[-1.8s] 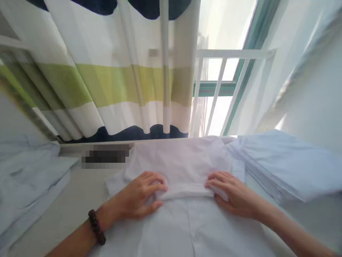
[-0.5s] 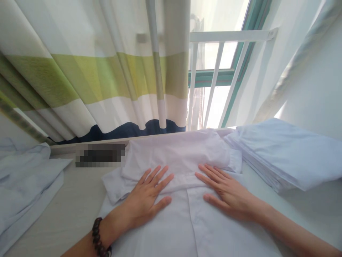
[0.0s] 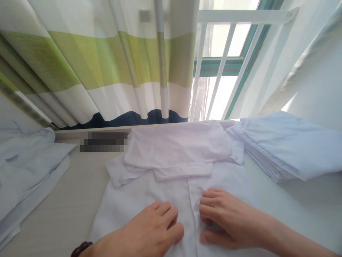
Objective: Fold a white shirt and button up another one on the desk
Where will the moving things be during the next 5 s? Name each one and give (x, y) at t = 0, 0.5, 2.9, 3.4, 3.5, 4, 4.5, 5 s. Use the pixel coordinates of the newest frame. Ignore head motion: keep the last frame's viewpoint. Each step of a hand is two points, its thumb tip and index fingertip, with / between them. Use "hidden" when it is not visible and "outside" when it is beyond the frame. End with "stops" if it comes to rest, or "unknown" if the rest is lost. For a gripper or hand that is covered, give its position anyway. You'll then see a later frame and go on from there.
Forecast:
white button-up shirt: (179, 186) (178, 191) (180, 195) (180, 190) (179, 190) (182, 190) (184, 182) (192, 183)
left hand: outside/(175, 245) outside (122, 160)/(125, 163) (133, 151)/(136, 147) (132, 148)/(135, 151) (171, 152)/(164, 151) (173, 143)/(182, 129) (186, 151)/(187, 145)
right hand: (203, 242)/(213, 231) outside/(218, 249) (247, 164)/(235, 151) (228, 141)/(221, 138) (228, 142)/(219, 145) (207, 139)/(211, 155) (210, 133)/(205, 136) (214, 145)/(216, 145)

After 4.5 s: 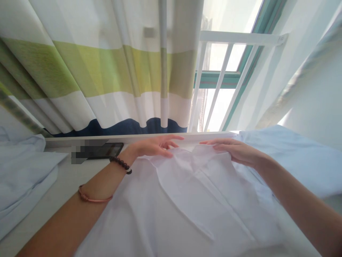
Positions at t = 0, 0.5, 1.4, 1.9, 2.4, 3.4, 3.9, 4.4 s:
white button-up shirt: (184, 203) (193, 204) (198, 201) (195, 192) (181, 198) (170, 195) (177, 197) (179, 196)
left hand: (173, 158)/(182, 141) (187, 166)/(188, 159) (194, 163)/(194, 158) (195, 153)/(194, 144) (158, 180)/(158, 162) (118, 180)/(114, 173) (130, 182)/(127, 154) (145, 158)/(143, 159)
right hand: (213, 149)/(206, 151) (216, 160)/(218, 159) (229, 162)/(229, 163) (232, 156)/(224, 153) (205, 212)/(210, 202) (205, 167)/(198, 173) (206, 159)/(204, 156) (214, 155)/(212, 155)

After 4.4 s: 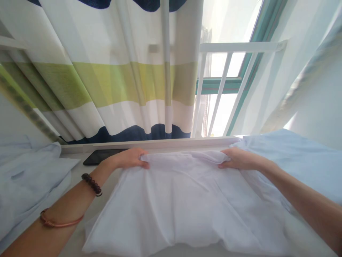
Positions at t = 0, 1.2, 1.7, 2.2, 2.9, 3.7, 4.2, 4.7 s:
white button-up shirt: (184, 200) (186, 152) (188, 161) (198, 201) (190, 210) (183, 205) (188, 209) (184, 197)
left hand: (151, 162)/(149, 163) (189, 128)/(189, 128) (180, 159)/(174, 155) (176, 211)/(173, 178) outside unknown
right hand: (218, 159)/(216, 158) (228, 135)/(225, 134) (228, 152)/(222, 147) (274, 231)/(268, 251) (267, 240)/(237, 208) outside (231, 175)/(226, 160) (216, 142)/(215, 138)

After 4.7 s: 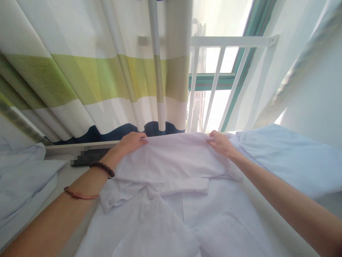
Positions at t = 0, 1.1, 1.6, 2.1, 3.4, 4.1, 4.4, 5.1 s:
white button-up shirt: (176, 196) (182, 178) (178, 182) (181, 181) (177, 194) (177, 204) (179, 206) (174, 215)
left hand: (147, 139)/(146, 139) (134, 205)/(151, 210) (161, 220)/(172, 215) (143, 211)/(151, 212) outside/(171, 243) outside outside unknown
right hand: (209, 140)/(208, 136) (254, 193)/(267, 205) (239, 233)/(233, 233) (256, 218)/(255, 223) (220, 250)/(200, 221) outside/(198, 254) outside (191, 223)/(181, 209)

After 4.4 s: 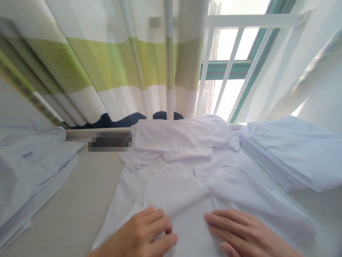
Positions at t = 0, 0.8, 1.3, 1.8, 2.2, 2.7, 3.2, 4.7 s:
white button-up shirt: (187, 186) (183, 191) (183, 194) (183, 194) (184, 189) (189, 183) (192, 186) (182, 173)
right hand: (219, 248)/(207, 233) (199, 198)/(189, 187) (216, 226)/(195, 205) (215, 252)/outside (225, 191)/(218, 165) (242, 197)/(229, 177) (247, 188)/(232, 183) (212, 116)/(212, 115)

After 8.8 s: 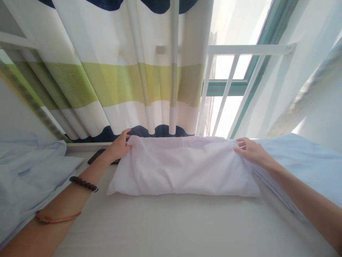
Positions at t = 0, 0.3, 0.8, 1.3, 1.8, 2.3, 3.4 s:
white button-up shirt: (184, 166) (184, 168) (184, 171) (188, 214) (180, 197) (180, 200) (176, 185)
right hand: (235, 146)/(235, 141) (215, 146)/(210, 145) (189, 153)/(188, 142) (202, 171)/(198, 165) (191, 155)/(190, 151) (178, 171)/(176, 169) (180, 156)/(180, 158)

